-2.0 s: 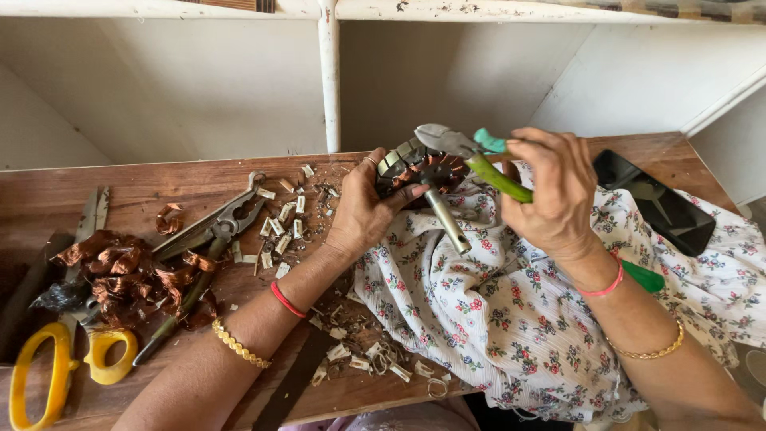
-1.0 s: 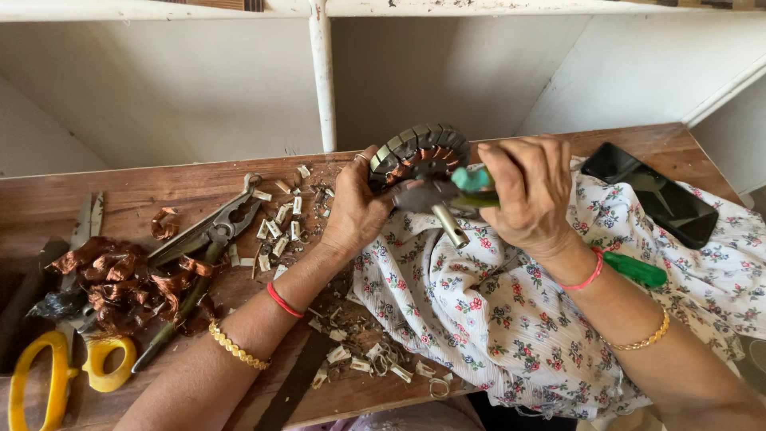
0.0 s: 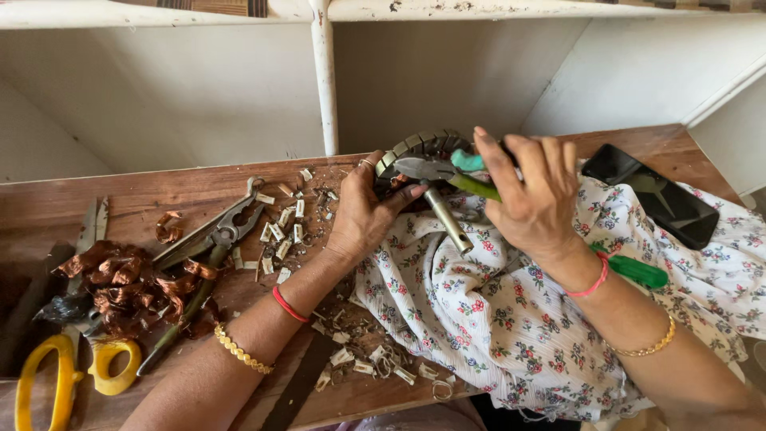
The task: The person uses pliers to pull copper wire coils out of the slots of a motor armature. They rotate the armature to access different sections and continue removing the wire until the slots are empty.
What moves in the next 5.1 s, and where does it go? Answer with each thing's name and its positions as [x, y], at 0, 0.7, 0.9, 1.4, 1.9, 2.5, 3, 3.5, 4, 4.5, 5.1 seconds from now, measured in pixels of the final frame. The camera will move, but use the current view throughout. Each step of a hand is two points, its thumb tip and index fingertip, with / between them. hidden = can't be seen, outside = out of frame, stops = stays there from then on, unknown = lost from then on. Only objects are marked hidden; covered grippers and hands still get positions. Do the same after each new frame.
motor armature with copper coils: [424, 162] [408, 169] [411, 170] [420, 182] [413, 180] [392, 192] [377, 174] [377, 187] [375, 175] [369, 183] [361, 186]
green-handled cutting pliers: [458, 175] [485, 155] [519, 140] [483, 164] [462, 187] [445, 187] [455, 218] [450, 224] [523, 226] [452, 228] [468, 215]
left hand: [421, 188]/[402, 149] [402, 182]/[387, 154] [404, 185]/[394, 159] [415, 187]/[391, 149] [409, 231]/[350, 135] [391, 217]/[385, 203] [387, 191]/[388, 177] [383, 207]/[348, 170] [343, 178]/[352, 166] [380, 205]/[369, 173] [384, 190]/[383, 162]
right hand: [504, 175]/[485, 132] [511, 177]/[509, 135] [498, 160]/[516, 142] [460, 206]/[467, 155] [440, 225]/[451, 190] [454, 245]/[442, 204] [477, 243]/[464, 185] [461, 231]/[461, 207] [493, 232]/[495, 204] [466, 217]/[465, 211] [478, 198]/[476, 195]

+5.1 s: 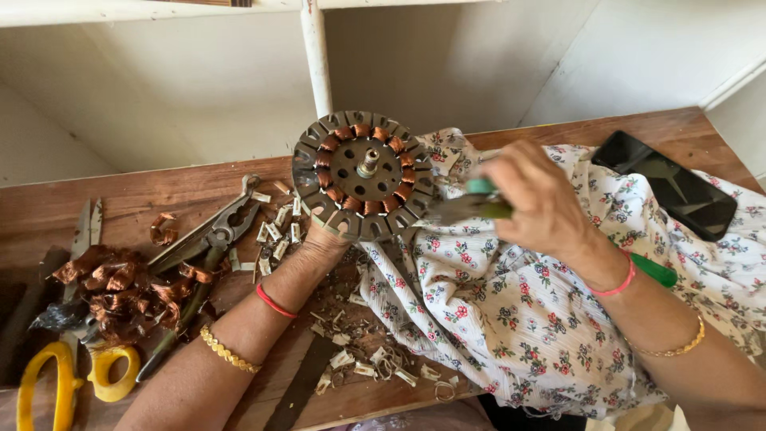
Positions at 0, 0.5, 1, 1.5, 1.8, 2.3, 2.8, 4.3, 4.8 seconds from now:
motor armature with copper coils: [363, 174] [372, 181] [384, 184] [388, 190] [401, 208] [424, 224] [414, 218] [396, 168] [400, 173]
green-handled cutting pliers: [475, 204] [527, 172] [495, 177] [506, 154] [495, 158] [600, 149] [506, 161] [473, 169] [509, 196]
left hand: [387, 177]/[386, 148] [383, 176]/[391, 146] [379, 193]/[384, 169] [396, 220]/[392, 181] [395, 222]/[379, 200] [413, 235]/[402, 204] [407, 236]/[389, 194] [391, 196]/[392, 174] [399, 187]/[403, 196]
right hand: [486, 185]/[484, 182] [519, 173]/[521, 155] [510, 189]/[504, 166] [518, 184]/[527, 164] [500, 211]/[483, 163] [540, 172]/[590, 131] [511, 180]/[512, 152] [470, 201]/[492, 170] [448, 212]/[452, 147]

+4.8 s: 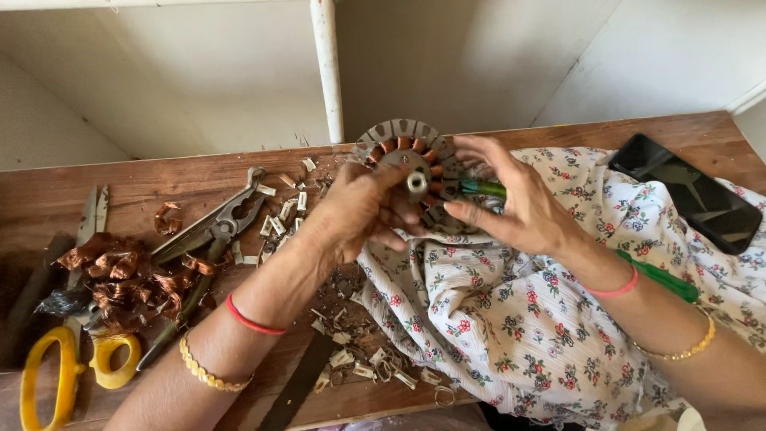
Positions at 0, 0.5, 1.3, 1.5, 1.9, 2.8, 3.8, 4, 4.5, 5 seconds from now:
motor armature with copper coils: [405, 171] [391, 173] [398, 183] [398, 183] [398, 183] [398, 183] hidden hidden [375, 163] [329, 153]
left hand: [403, 185]/[408, 194] [350, 166]/[351, 157] [425, 239]/[387, 113] [437, 256]/[418, 128] [441, 252]/[409, 110] [384, 195]/[361, 76] [372, 132]/[323, 70] [366, 148]/[349, 100] [368, 161]/[364, 147] [344, 126]/[340, 122]
right hand: [453, 212]/[459, 145] [430, 197]/[432, 143] [385, 221]/[425, 125] [389, 234]/[427, 128] [391, 284]/[423, 150] [416, 215]/[421, 103] [306, 194]/[309, 105] [306, 200]/[309, 107] [354, 227]/[350, 177] [335, 180]/[323, 124]

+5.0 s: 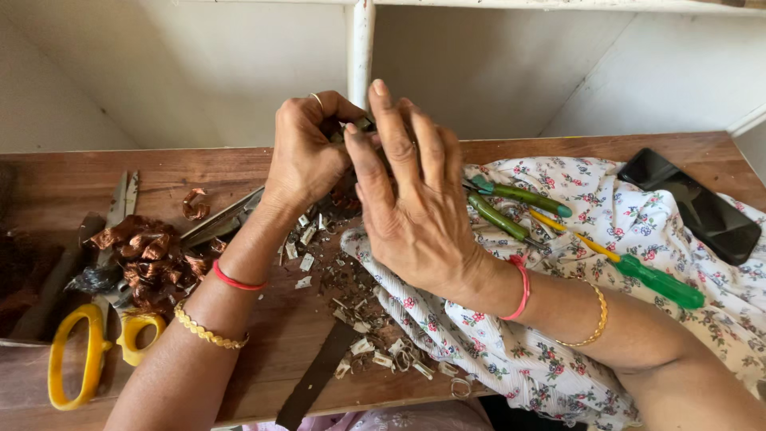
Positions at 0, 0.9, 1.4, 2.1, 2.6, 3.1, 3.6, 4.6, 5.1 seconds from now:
motor armature with copper coils: [357, 150] [355, 164] [370, 161] [366, 167] [370, 164] [367, 166] [371, 162] [380, 162] [364, 153]
green-handled cutting pliers: [498, 201] [498, 201] [498, 201] [470, 196] [484, 199] [391, 200] [406, 205] [441, 201] [434, 166]
left hand: [366, 126]/[363, 122] [369, 163]/[356, 117] [377, 175]/[368, 147] [378, 180]/[368, 149] [383, 178]/[367, 152] [373, 181]/[365, 146] [369, 179]/[365, 146] [390, 176]/[371, 149] [375, 164]/[358, 143]
right hand: [358, 176]/[353, 121] [343, 243]/[328, 157] [388, 195]/[394, 118] [487, 210]/[473, 176] [469, 198]/[474, 164] [386, 187]/[399, 176] [384, 219]/[404, 180] [466, 236]/[451, 216] [444, 211]/[449, 190]

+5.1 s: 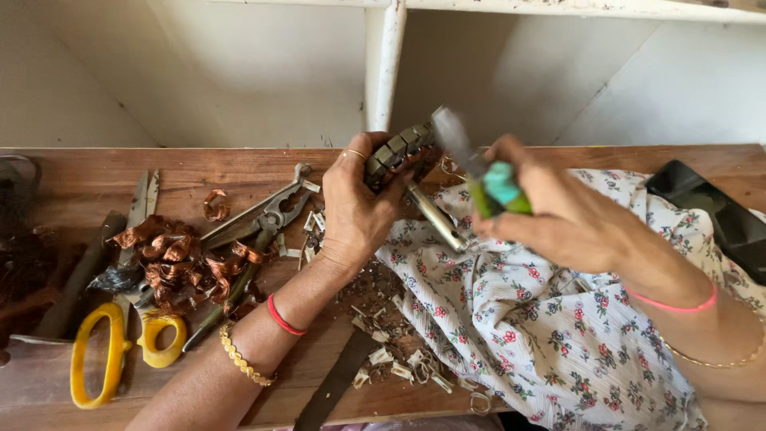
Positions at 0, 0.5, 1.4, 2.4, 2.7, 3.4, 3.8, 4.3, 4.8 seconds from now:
motor armature with copper coils: [402, 158] [392, 155] [385, 151] [391, 151] [395, 149] [395, 155] stops
green-handled cutting pliers: [481, 176] [457, 180] [441, 192] [448, 193] [447, 192] [448, 199] stops
left hand: [409, 168]/[392, 146] [395, 166]/[376, 144] [387, 162]/[361, 138] [386, 169]/[373, 135] [386, 169]/[374, 139] [385, 172]/[369, 146] stops
right hand: [482, 220]/[488, 199] [470, 229]/[470, 191] [460, 237]/[440, 212] [476, 242]/[469, 229] [473, 240]/[465, 229] [475, 249]/[464, 234] [475, 245]/[465, 230] [463, 243]/[485, 231] [464, 238]/[476, 216]

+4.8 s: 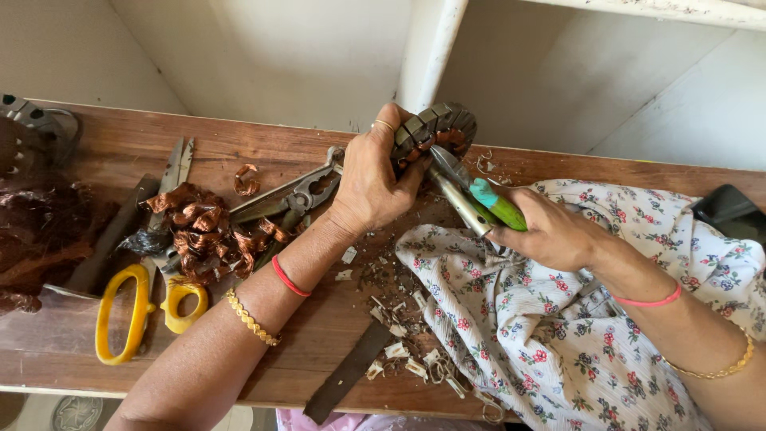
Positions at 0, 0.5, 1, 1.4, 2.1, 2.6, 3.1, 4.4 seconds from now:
right hand: [491, 234]/[505, 213] [472, 247]/[500, 228] [495, 231]/[491, 223] [469, 247]/[496, 224] [467, 229]/[487, 214] [467, 237]/[485, 221] [507, 249]/[511, 208] [512, 250]/[490, 228]

